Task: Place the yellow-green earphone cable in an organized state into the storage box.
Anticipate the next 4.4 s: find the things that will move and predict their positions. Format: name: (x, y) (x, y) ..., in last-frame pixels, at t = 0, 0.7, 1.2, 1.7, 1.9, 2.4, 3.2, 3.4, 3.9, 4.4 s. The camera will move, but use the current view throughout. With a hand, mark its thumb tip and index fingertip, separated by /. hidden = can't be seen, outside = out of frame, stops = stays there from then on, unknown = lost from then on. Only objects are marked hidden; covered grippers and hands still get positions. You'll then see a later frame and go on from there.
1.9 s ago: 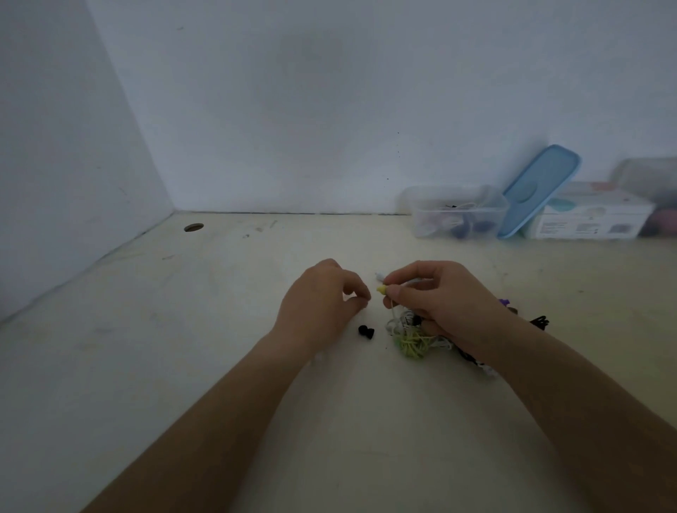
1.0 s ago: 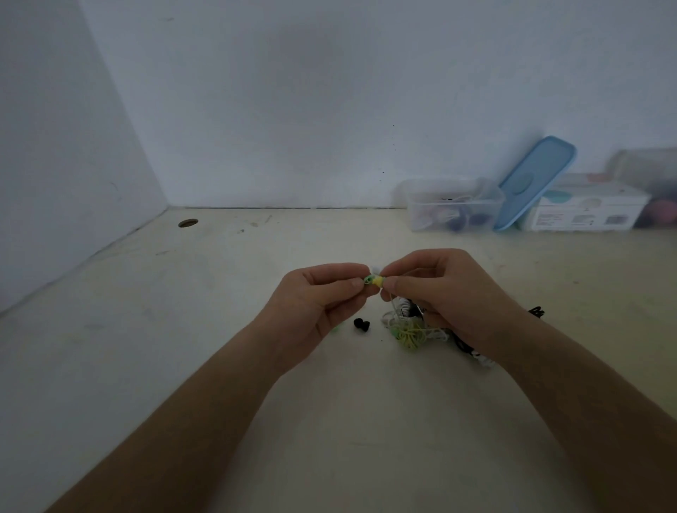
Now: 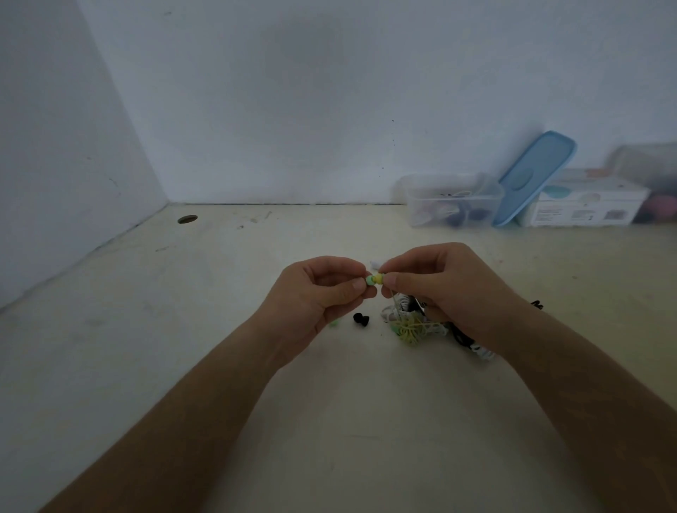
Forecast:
green ear tip: (369, 280) (370, 292) (373, 295) (373, 293) (373, 290) (373, 291) (374, 280) (372, 282) (377, 282) (376, 305)
left hand: (364, 288)/(366, 273) (367, 299)/(368, 284) (367, 302)/(370, 288) (366, 301)/(369, 286) (366, 298)/(370, 285) (370, 295)/(374, 287) (366, 284)/(378, 277) (367, 282)/(379, 276) (370, 282)/(379, 272) (382, 306)/(385, 284)
right hand: (384, 279)/(379, 276) (383, 291)/(375, 289) (383, 294)/(378, 288) (381, 292)/(375, 287) (384, 289)/(376, 285) (384, 290)/(378, 285) (386, 279)/(381, 275) (381, 280)/(376, 277) (385, 282)/(380, 279) (409, 280)/(407, 270)

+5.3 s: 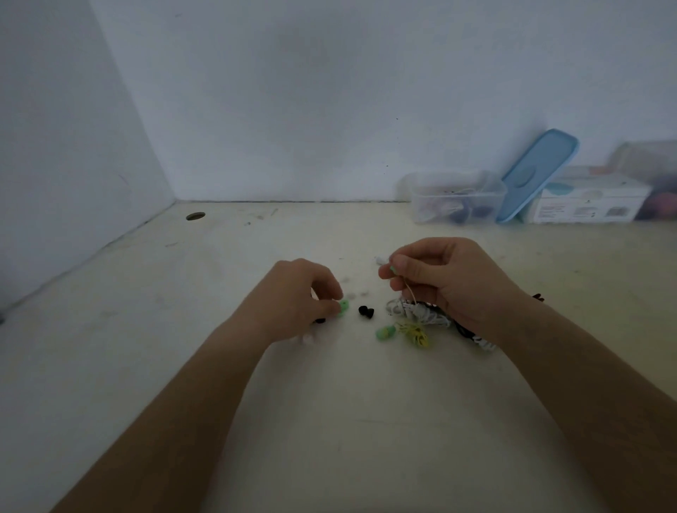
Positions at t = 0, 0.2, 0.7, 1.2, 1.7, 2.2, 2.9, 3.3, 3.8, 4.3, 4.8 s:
green ear tip: (344, 306) (345, 304) (353, 296) (361, 288) (371, 278) (369, 276) (373, 277) (373, 275) (375, 281) stops
left hand: (340, 303)/(340, 298) (354, 311)/(348, 297) (339, 291)/(348, 281) (349, 306)/(354, 280) (368, 291)/(367, 263) (367, 288)/(368, 261) (368, 284)/(371, 266) (368, 279)/(373, 267) (370, 285)/(374, 272) (373, 287)/(377, 272) (374, 286)/(382, 271)
right hand: (394, 262)/(389, 263) (396, 260)/(387, 263) (390, 271)/(381, 268) (383, 290)/(381, 278) (384, 281)/(379, 270) (385, 279)/(382, 267) (387, 278)/(382, 268) (388, 278)/(382, 268) (389, 285)/(383, 273) stops

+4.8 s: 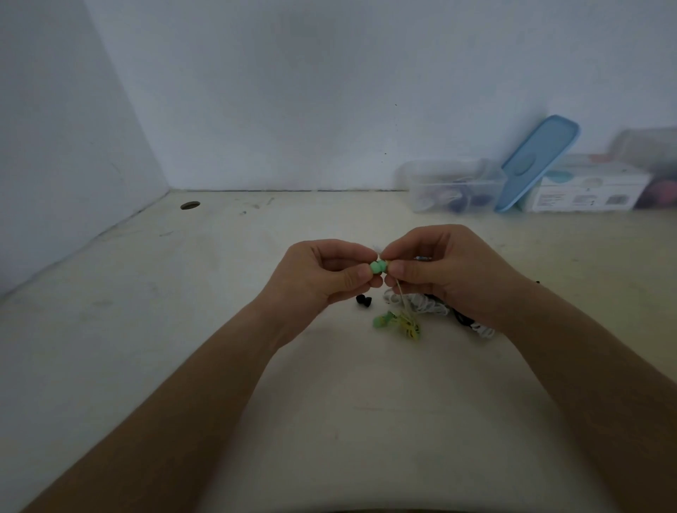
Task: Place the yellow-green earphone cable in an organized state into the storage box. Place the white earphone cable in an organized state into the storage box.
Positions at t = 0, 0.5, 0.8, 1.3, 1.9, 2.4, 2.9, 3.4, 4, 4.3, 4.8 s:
yellow-green earphone cable: (405, 324) (405, 324) (404, 324) (403, 322) (407, 321) (392, 324) (396, 315) (437, 181) (454, 180) stops
left hand: (372, 273)/(380, 258) (372, 273)/(381, 258) (370, 270)/(374, 256) (367, 268)/(373, 254) (376, 273)/(384, 251) (373, 309)/(392, 302) (380, 319)/(395, 310) (432, 183)/(427, 169) (443, 162)/(435, 151) (422, 158)/(420, 170) (411, 244)/(424, 235)
right hand: (390, 271)/(383, 261) (391, 271)/(382, 262) (384, 267)/(379, 258) (392, 265)/(381, 254) (388, 265)/(394, 250) (390, 342)/(398, 314) (408, 325)/(404, 315) (441, 179)/(437, 181) (478, 157)/(468, 145) (479, 156)/(463, 155) (453, 236)/(435, 222)

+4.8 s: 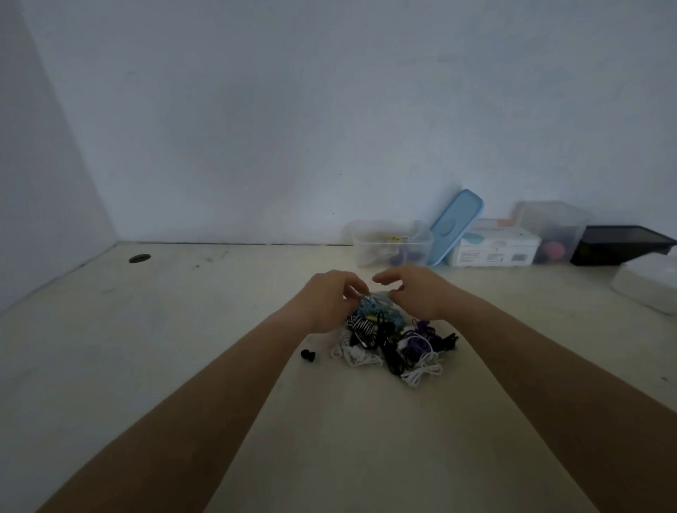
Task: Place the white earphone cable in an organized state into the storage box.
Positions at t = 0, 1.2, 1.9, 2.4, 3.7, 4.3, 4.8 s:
white earphone cable: (376, 296) (348, 267) (360, 369) (360, 373) (362, 354) (362, 363) (357, 361)
white ear tip: hidden hidden hidden hidden (305, 339) (307, 320) (310, 303)
left hand: (351, 300)/(363, 291) (331, 291)/(341, 283) (318, 350)/(334, 327) (331, 332)/(351, 323) (296, 303)/(297, 304) (310, 321)/(312, 323) (308, 311)/(312, 296)
right hand: (388, 292)/(373, 278) (361, 269)/(353, 267) (346, 331)/(338, 323) (335, 345)/(335, 337) (331, 294)/(326, 301) (334, 304)/(327, 304) (333, 304)/(331, 299)

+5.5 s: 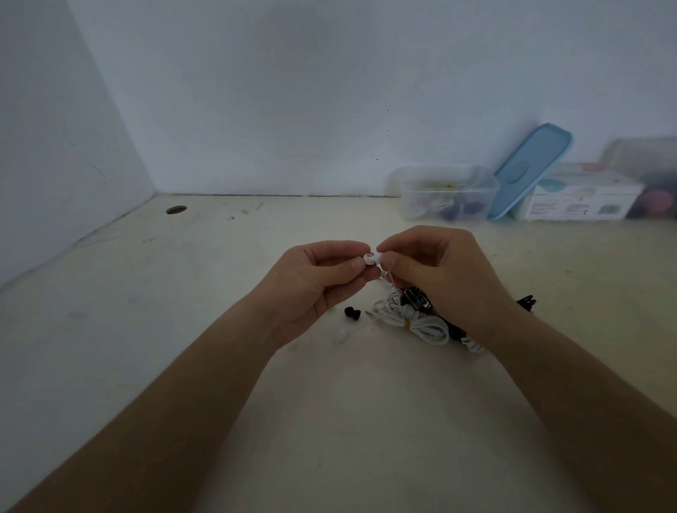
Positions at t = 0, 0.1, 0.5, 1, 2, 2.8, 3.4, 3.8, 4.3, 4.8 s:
white earphone cable: (409, 323) (409, 323) (409, 323) (407, 329) (409, 324) (410, 328) (402, 324) (398, 326) stops
white ear tip: (368, 259) (369, 259) (370, 263) (372, 275) (389, 255) hidden hidden hidden hidden hidden
left hand: (361, 265)/(370, 253) (361, 267)/(369, 253) (365, 271)/(369, 256) (369, 281)/(373, 267) (351, 343)/(349, 326) (382, 282)/(375, 268) (339, 277)/(346, 277) (338, 289)/(347, 285) (348, 265)/(351, 258) (352, 266)/(359, 252)
right hand: (382, 255)/(379, 253) (383, 257)/(380, 253) (385, 258)/(379, 253) (386, 270)/(378, 266) (391, 256)/(376, 258) (382, 247)/(386, 270) (375, 234)/(375, 257) (374, 257)/(370, 259) (375, 268)/(373, 267) (378, 260)/(379, 258)

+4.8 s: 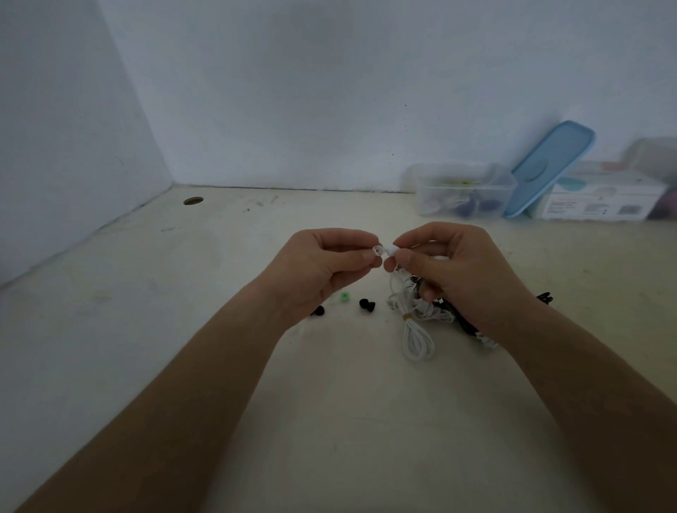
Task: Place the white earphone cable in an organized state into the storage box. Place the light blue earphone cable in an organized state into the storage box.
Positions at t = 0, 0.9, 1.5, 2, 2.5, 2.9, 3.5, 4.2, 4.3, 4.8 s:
white earphone cable: (409, 319) (409, 319) (409, 319) (410, 319) (410, 304) (397, 253) (449, 159) (460, 179) stops
white ear tip: (378, 250) (382, 259) (384, 269) (389, 259) (406, 223) (433, 204) hidden hidden hidden hidden
left hand: (369, 258)/(376, 244) (374, 263)/(380, 249) (376, 273)/(382, 262) (390, 262)/(394, 253) (427, 305)/(415, 281) (410, 247)/(403, 229) (460, 145)/(454, 139) (441, 165)/(445, 170) (440, 181)/(446, 185) (388, 243)/(412, 232)
right hand: (395, 253)/(396, 250) (395, 261)/(391, 257) (390, 269)/(389, 268) (395, 264)/(392, 260) (413, 230)/(402, 227) (429, 215)/(412, 207) (505, 117)/(492, 124) (492, 137)/(478, 154) (486, 154)/(470, 162) (422, 249)/(433, 254)

